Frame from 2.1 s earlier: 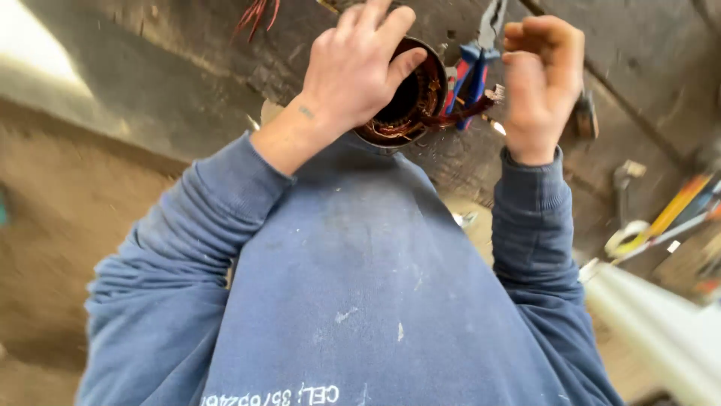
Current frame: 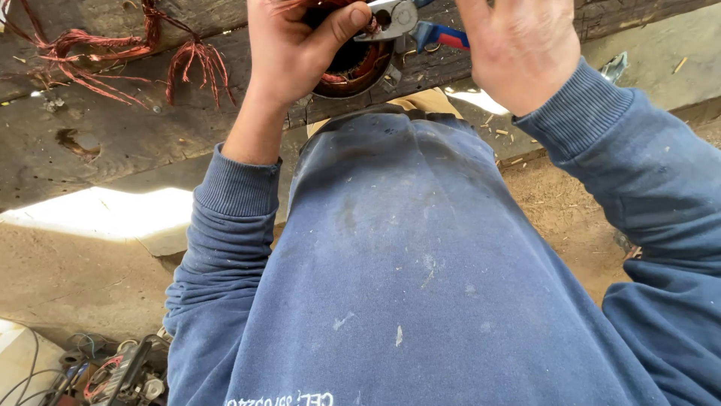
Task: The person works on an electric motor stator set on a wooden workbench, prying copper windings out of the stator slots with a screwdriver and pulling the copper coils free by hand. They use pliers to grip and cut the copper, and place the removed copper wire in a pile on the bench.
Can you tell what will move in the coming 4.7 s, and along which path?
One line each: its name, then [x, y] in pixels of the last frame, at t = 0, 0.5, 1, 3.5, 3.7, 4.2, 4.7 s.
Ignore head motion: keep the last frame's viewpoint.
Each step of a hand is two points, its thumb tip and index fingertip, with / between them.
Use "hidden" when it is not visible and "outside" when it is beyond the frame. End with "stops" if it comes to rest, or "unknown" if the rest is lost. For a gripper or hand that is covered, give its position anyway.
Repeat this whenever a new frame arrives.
round electric motor stator: [344, 47] [348, 69] [341, 55] [300, 73] [302, 60] stops
red and blue handled pliers: hidden [468, 51] [481, 61] outside stops
screwdriver with worn handle: outside outside outside outside [403, 106] [339, 116] [333, 98]
copper wire coil bundle: [321, 9] outside outside hidden hidden hidden hidden
left hand: [364, 11]/outside outside [405, 15]/outside [309, 135]/[335, 38] [329, 117]/[320, 27] [328, 117]/[299, 27] [330, 118]/[301, 45]

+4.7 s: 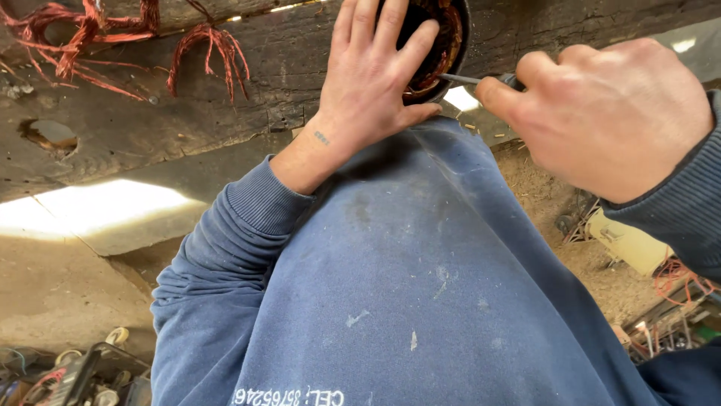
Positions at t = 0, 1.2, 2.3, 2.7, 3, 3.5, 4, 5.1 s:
round electric motor stator: [415, 47] [404, 45] [399, 41] [395, 46] [405, 39] [412, 34] [425, 27] [399, 2]
screwdriver with worn handle: [496, 82] [474, 103] [450, 97] [437, 105] [521, 65] outside stops
copper wire coil bundle: hidden [409, 83] [404, 52] [429, 78] [440, 67] [430, 75] [422, 81] outside
left hand: [427, 108]/[428, 27] outside outside outside outside outside outside outside
right hand: [531, 104]/[507, 90] [469, 129]/[481, 109] [450, 118]/[462, 98] [430, 111]/[436, 95] [509, 79]/[524, 63] [429, 100]/[440, 66] [430, 73]/[457, 58] outside

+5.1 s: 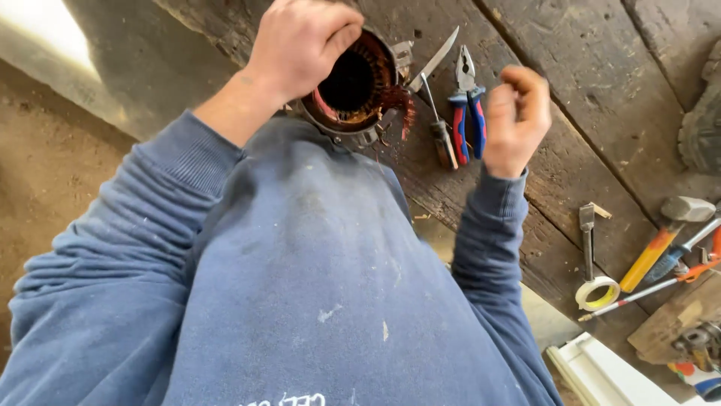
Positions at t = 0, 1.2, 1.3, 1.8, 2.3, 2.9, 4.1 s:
round electric motor stator: [349, 81] [339, 86] [339, 86] [317, 59] [327, 77] [329, 61] [319, 34]
red and blue handled pliers: [467, 104] [422, 106] [421, 102] [395, 97] [402, 147] [398, 129] [372, 112]
copper wire coil bundle: [397, 104] [385, 80] [383, 81] [400, 77] [420, 124] [430, 85] [422, 62]
left hand: [356, 37]/[353, 30] [389, 93]/[385, 77] [388, 97]/[380, 80] [376, 90]/[389, 43] [361, 52]/[359, 30] [400, 77]/[389, 45] [399, 81]/[456, 37]
right hand: [502, 87]/[508, 73] [458, 144]/[478, 76] [452, 136]/[483, 72] [425, 122]/[437, 111] [419, 179]/[402, 162] [400, 177]/[402, 125] [381, 155]/[361, 138]

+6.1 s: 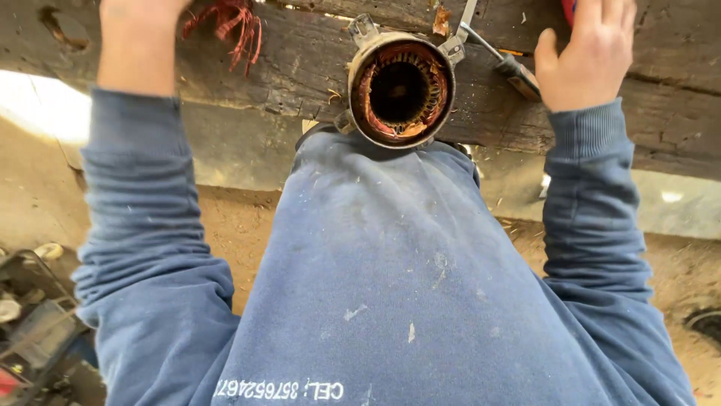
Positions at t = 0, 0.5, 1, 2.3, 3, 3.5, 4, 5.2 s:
round electric motor stator: [401, 90] [422, 74] [361, 55] hidden [372, 55] [375, 62] [375, 59] [356, 62]
red and blue handled pliers: [570, 9] [580, 7] [590, 5] hidden hidden hidden hidden hidden
screwdriver with worn handle: [507, 65] [538, 49] [493, 91] [433, 156] [428, 158] [431, 160] [429, 161] [389, 108]
right hand: [558, 44]/[578, 4] [523, 89]/[531, 78] [497, 129]/[508, 94] [431, 184]/[445, 158] [424, 181]/[442, 154] [425, 182]/[445, 155] [421, 180]/[441, 154] [417, 147]/[404, 113]

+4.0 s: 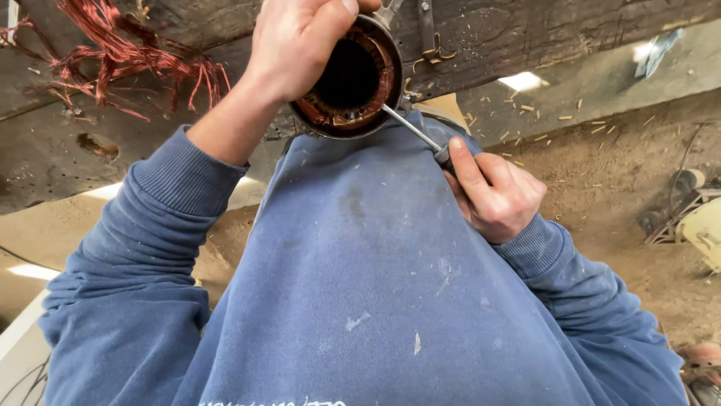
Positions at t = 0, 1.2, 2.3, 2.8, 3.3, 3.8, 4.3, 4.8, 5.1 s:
round electric motor stator: [346, 77] [336, 94] [354, 94] [353, 88] [351, 93] [350, 94] [357, 85] [354, 88] [358, 92]
screwdriver with worn handle: [442, 153] [371, 122] [423, 116] [390, 106] [386, 101] [430, 99] [400, 90] [417, 92] [424, 107]
copper wire coil bundle: [377, 99] [370, 107] [355, 116] [342, 113] [336, 115] [344, 113] [336, 111] [338, 107] [342, 111]
left hand: [342, 5]/[362, 2] [343, 30]/[353, 24] [346, 12]/[362, 19] [345, 7]/[356, 10] [343, 12]/[355, 15] [340, 16]/[353, 19] [345, 3]/[350, 14] [345, 6]/[353, 11] [348, 10]/[358, 18]
right hand: [444, 171]/[454, 141] [422, 146]/[396, 117] [464, 130]/[449, 94] [440, 99]/[462, 94] [439, 88]/[465, 92] [461, 118]/[451, 82] [469, 97]/[431, 69] [456, 107]/[455, 77] [460, 125]/[449, 90]

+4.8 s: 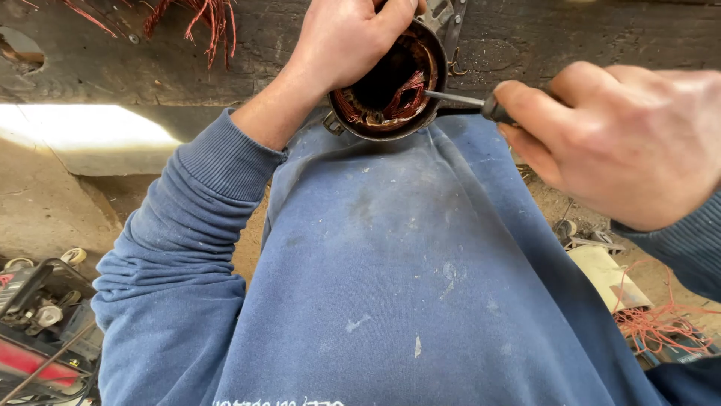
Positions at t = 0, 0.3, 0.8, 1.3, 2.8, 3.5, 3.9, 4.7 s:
round electric motor stator: [386, 81] [387, 87] [389, 85] [402, 90] [404, 83] [422, 70] [452, 64] [446, 59]
screwdriver with worn handle: [489, 106] [486, 123] [464, 135] [462, 135] [539, 91] [603, 32] stops
copper wire coil bundle: [407, 96] [407, 102] [412, 105] [425, 104] [441, 103] [443, 108] [445, 111] [526, 104]
left hand: outside/[410, 6] [409, 2]/[411, 14] [402, 11]/[401, 18] [429, 2]/[408, 13] outside/[407, 9] [414, 29]/outside [437, 10]/outside [470, 17]/outside
right hand: [507, 131]/[517, 103] [499, 148]/[504, 113] [464, 159]/[484, 128] [456, 151]/[477, 137] [517, 88]/[534, 71] [441, 148]/[455, 105] [459, 111]/[493, 97] [583, 83]/[520, 88]

